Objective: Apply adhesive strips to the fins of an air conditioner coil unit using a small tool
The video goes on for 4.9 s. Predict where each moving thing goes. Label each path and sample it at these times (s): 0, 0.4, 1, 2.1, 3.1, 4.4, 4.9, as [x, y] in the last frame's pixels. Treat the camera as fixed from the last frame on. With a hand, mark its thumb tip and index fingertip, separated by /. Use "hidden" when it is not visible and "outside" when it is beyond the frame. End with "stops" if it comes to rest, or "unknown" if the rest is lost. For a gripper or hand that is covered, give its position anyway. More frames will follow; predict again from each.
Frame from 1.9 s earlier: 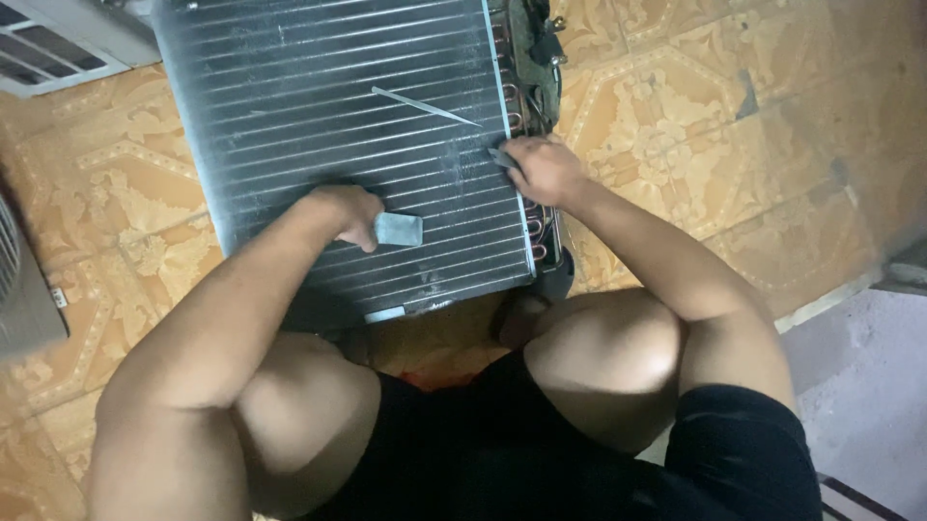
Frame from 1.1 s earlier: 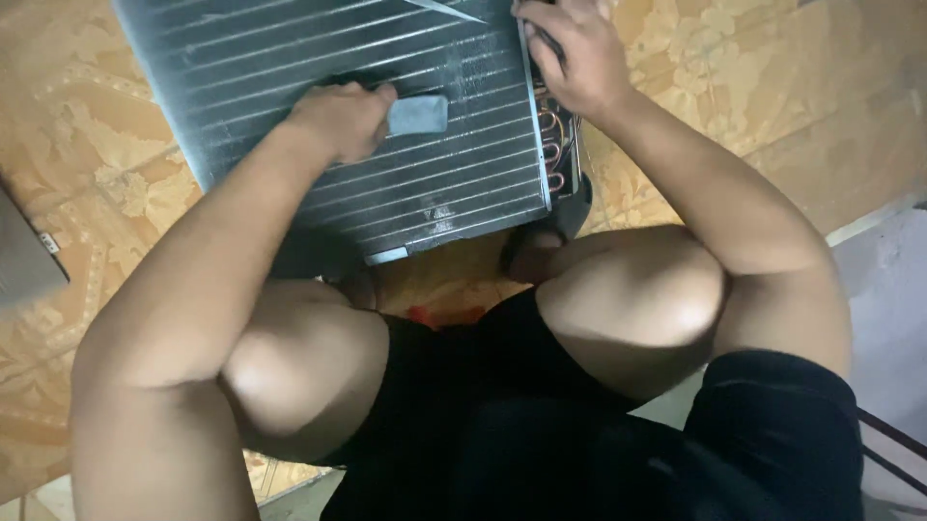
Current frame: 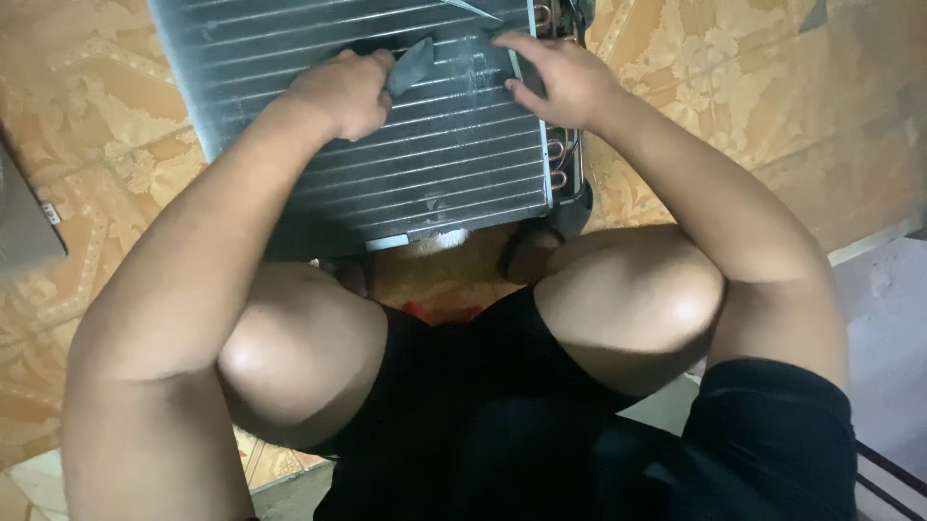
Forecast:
light blue-gray metal scraper: [410, 67] [422, 88] [434, 109] [444, 100] [445, 100] [451, 96] [453, 97]
dark gray flat tool with white band: [510, 55] [506, 67] [507, 73] [501, 81] stops
left hand: [384, 98]/[390, 72] [398, 112]/[406, 103] [404, 125]/[417, 129] [428, 118]/[432, 111] [427, 116]/[433, 120] [434, 112]/[438, 124] [430, 116]/[440, 113]
right hand: [508, 82]/[496, 42] [504, 89]/[487, 48] [497, 88]/[485, 56] [484, 91]/[490, 77] [474, 97]/[486, 79] [491, 87]/[479, 66] [489, 90]/[474, 71]

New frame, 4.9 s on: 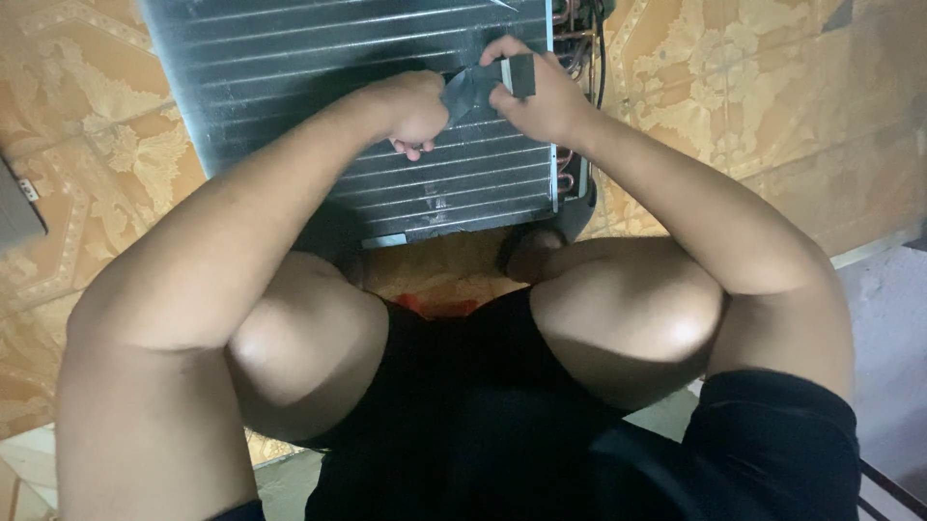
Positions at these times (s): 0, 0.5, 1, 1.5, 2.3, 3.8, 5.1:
light blue-gray metal scraper: [459, 94] [455, 93] [454, 88] [455, 87] [455, 87] [452, 82] [450, 72]
left hand: [434, 115]/[444, 109] [429, 110]/[444, 112] [431, 107]/[438, 114] [431, 108]/[441, 116] [434, 105]/[442, 102] [426, 102]/[435, 114] [428, 92]/[440, 95]

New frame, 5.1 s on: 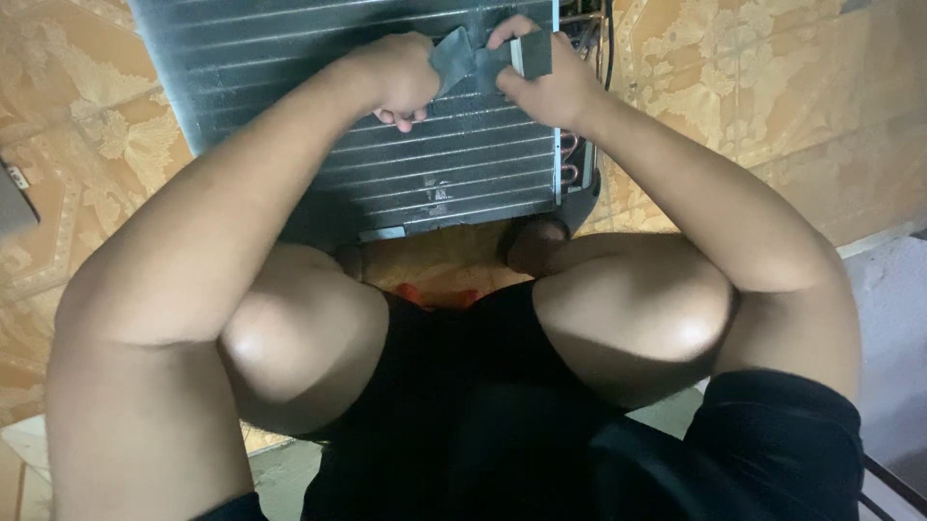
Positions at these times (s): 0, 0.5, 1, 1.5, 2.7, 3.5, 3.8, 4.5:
light blue-gray metal scraper: [450, 58] [453, 57] [454, 60] [453, 58] [450, 44] [445, 55] [440, 77] [434, 58]
left hand: [427, 79]/[440, 82] [430, 83]/[435, 90] [433, 82]/[437, 95] [434, 82]/[439, 90] [432, 65]/[437, 66] [427, 81]/[433, 79] [422, 100]/[428, 99] [421, 82]/[423, 70]
right hand: [510, 76]/[492, 50] [507, 76]/[491, 50] [508, 76]/[493, 52] [506, 74]/[491, 51] [504, 51]/[491, 28] [507, 47]/[495, 28] [508, 53]/[498, 41] [495, 53]/[497, 30]

